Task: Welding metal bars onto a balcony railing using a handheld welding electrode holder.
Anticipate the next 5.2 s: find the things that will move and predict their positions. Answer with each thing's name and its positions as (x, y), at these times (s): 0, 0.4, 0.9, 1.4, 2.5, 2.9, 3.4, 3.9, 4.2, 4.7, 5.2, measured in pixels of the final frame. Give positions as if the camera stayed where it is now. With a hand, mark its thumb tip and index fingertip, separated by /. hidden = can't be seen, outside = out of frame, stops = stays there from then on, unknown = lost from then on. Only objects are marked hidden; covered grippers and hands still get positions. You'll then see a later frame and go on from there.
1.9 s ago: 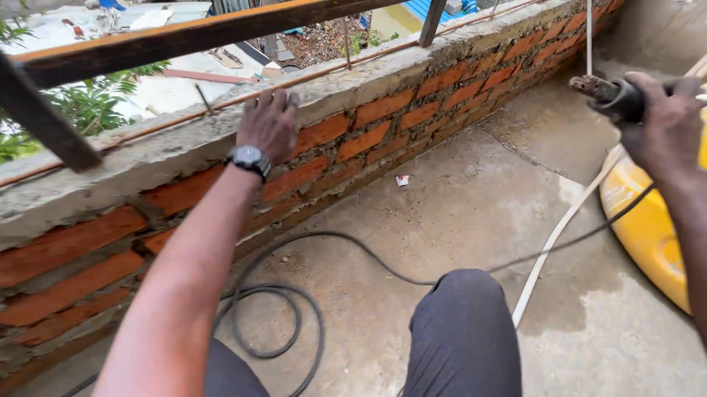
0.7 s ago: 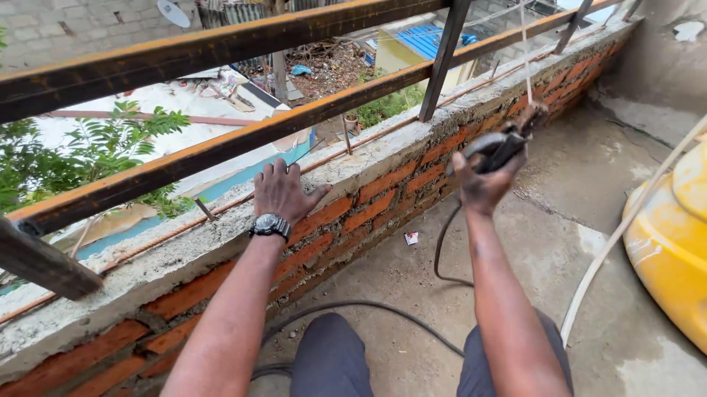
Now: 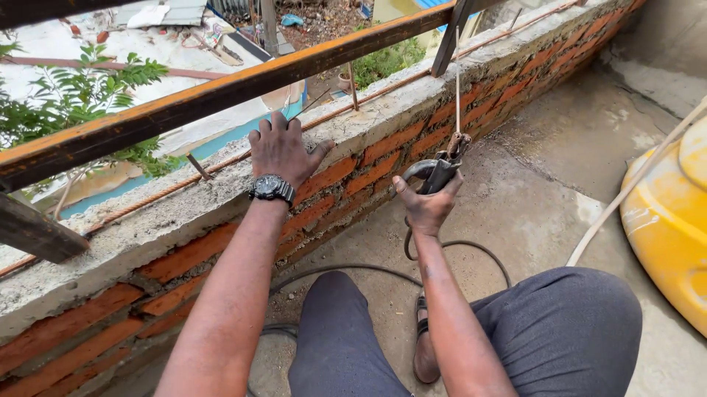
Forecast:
black welding electrode holder with rod and cable: (439, 175) (480, 104) (461, 93) (456, 85) (466, 86) (465, 84) (468, 84) (463, 84) (464, 82) (462, 113) (437, 143)
right hand: (401, 174)/(449, 165) (436, 112)/(492, 85) (427, 108)/(472, 82) (421, 103)/(465, 72) (427, 101)/(466, 80) (425, 99)/(464, 78) (425, 101)/(464, 79) (422, 100)/(463, 79) (421, 99)/(463, 77) (428, 119)/(463, 106) (411, 151)/(442, 138)

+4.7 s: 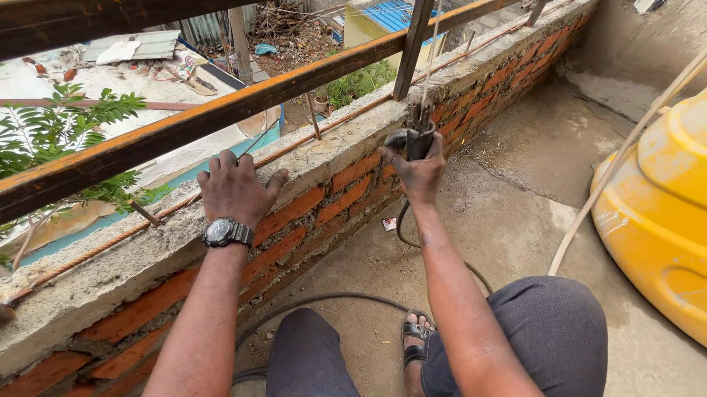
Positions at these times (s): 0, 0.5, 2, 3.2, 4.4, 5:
black welding electrode holder with rod and cable: (418, 140) (399, 169) (398, 162) (550, 8) (490, 25) (494, 27)
right hand: (385, 148)/(418, 132) (374, 179)/(404, 163) (371, 175)/(401, 160) outside (446, 17)/(481, 2) (453, 22)/(486, 5)

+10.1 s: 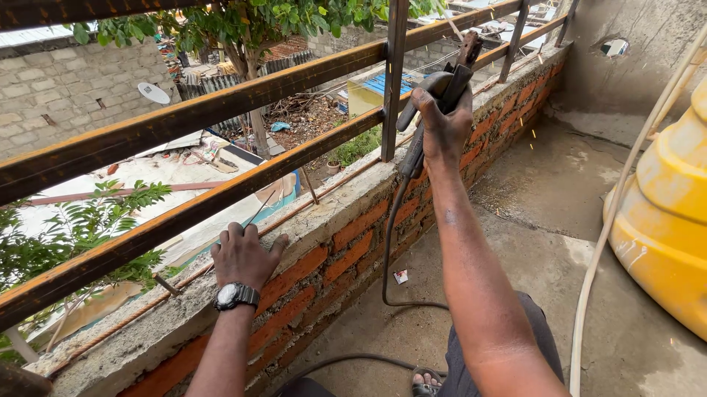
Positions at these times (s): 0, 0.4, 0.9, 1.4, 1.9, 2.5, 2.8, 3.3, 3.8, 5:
black welding electrode holder with rod and cable: (451, 93) (444, 96) (461, 116) (449, 228) (374, 288) (360, 275) (359, 278) stops
thin spare welding electrode: (261, 207) (261, 208) (262, 205) (261, 209) (250, 217) (253, 211) stops
left hand: (286, 241)/(254, 243) (286, 241)/(254, 245) (284, 236)/(253, 240) (275, 243)/(257, 246) (268, 242)/(254, 241) (261, 243)/(250, 242) stops
right hand: (420, 96)/(439, 81) (415, 97)/(433, 83) (437, 108)/(461, 79) (429, 273)/(445, 236) (374, 331)/(375, 269) (356, 316)/(364, 254) (356, 319)/(361, 258) stops

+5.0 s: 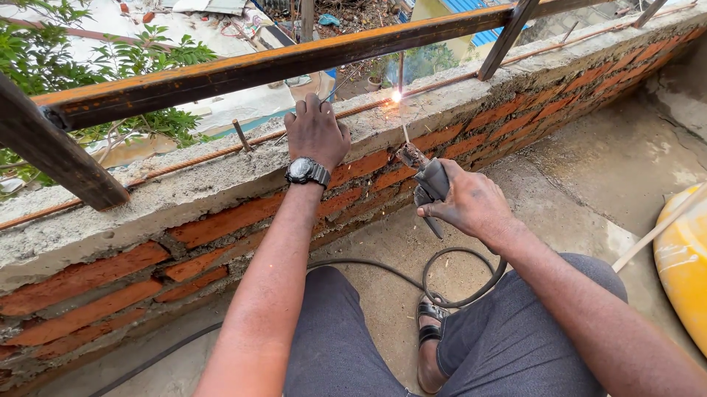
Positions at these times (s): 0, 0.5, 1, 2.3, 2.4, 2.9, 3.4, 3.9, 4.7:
black welding electrode holder with rod and cable: (432, 181) (432, 187) (496, 180) (493, 173) (494, 173) (499, 177) (494, 180) stops
short rusty rebar piece: (400, 74) (400, 74) (400, 74) (397, 80) (397, 81) (387, 77) (396, 90) (398, 87) (401, 83)
left hand: (337, 123)/(324, 117) (336, 123)/(324, 120) (338, 119)/(325, 117) (400, 53)/(396, 49) (401, 53)/(397, 53) (392, 70)/(392, 61) (392, 71)/(390, 63) (394, 72)/(393, 59) (397, 83)/(372, 85)
right hand: (420, 216)/(439, 161) (420, 223)/(440, 162) (473, 177)/(487, 156) (492, 155)/(478, 150) (494, 154)/(478, 151) (501, 154)/(480, 153) (488, 162)/(479, 160) (487, 165)/(478, 159) (478, 168)/(476, 159)

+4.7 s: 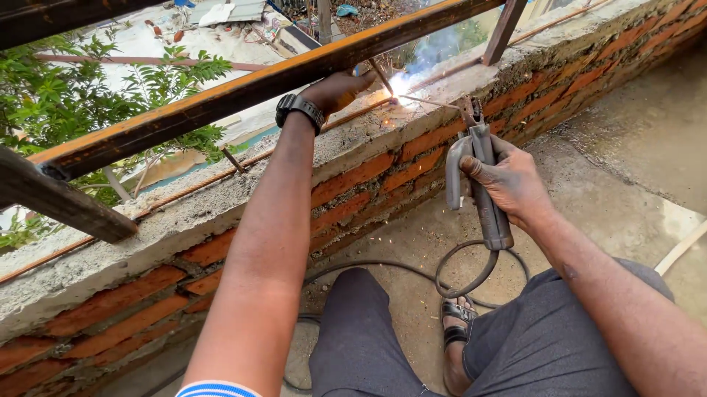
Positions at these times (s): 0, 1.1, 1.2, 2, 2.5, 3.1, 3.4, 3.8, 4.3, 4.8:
black welding electrode holder with rod and cable: (483, 174) (481, 172) (483, 165) (502, 155) (642, 153) (654, 146) (530, 183) (379, 223) (300, 251) (285, 247)
thin spare welding electrode: hidden hidden hidden (354, 98) (396, 138) (442, 181) (298, 210) (204, 133) (231, 121) (227, 119)
short rusty rebar piece: (380, 76) (368, 100) (370, 103) (382, 114) (412, 243) hidden hidden hidden hidden hidden
left hand: (376, 77)/(356, 81) (363, 111)/(352, 107) (356, 106)/(346, 106) (368, 122)/(354, 128) (413, 228)/(409, 233) (450, 216)/(441, 200) (314, 246)/(304, 230) (196, 174)/(197, 164) (204, 154)/(199, 159) (207, 145)/(197, 149)
right hand: (463, 161)/(464, 149) (458, 160)/(462, 147) (460, 158)/(466, 144) (473, 149)/(482, 132) (610, 132)/(631, 119) (624, 128)/(642, 116) (510, 191)/(513, 178) (355, 221)/(352, 193) (306, 289)/(289, 210) (292, 278)/(277, 206)

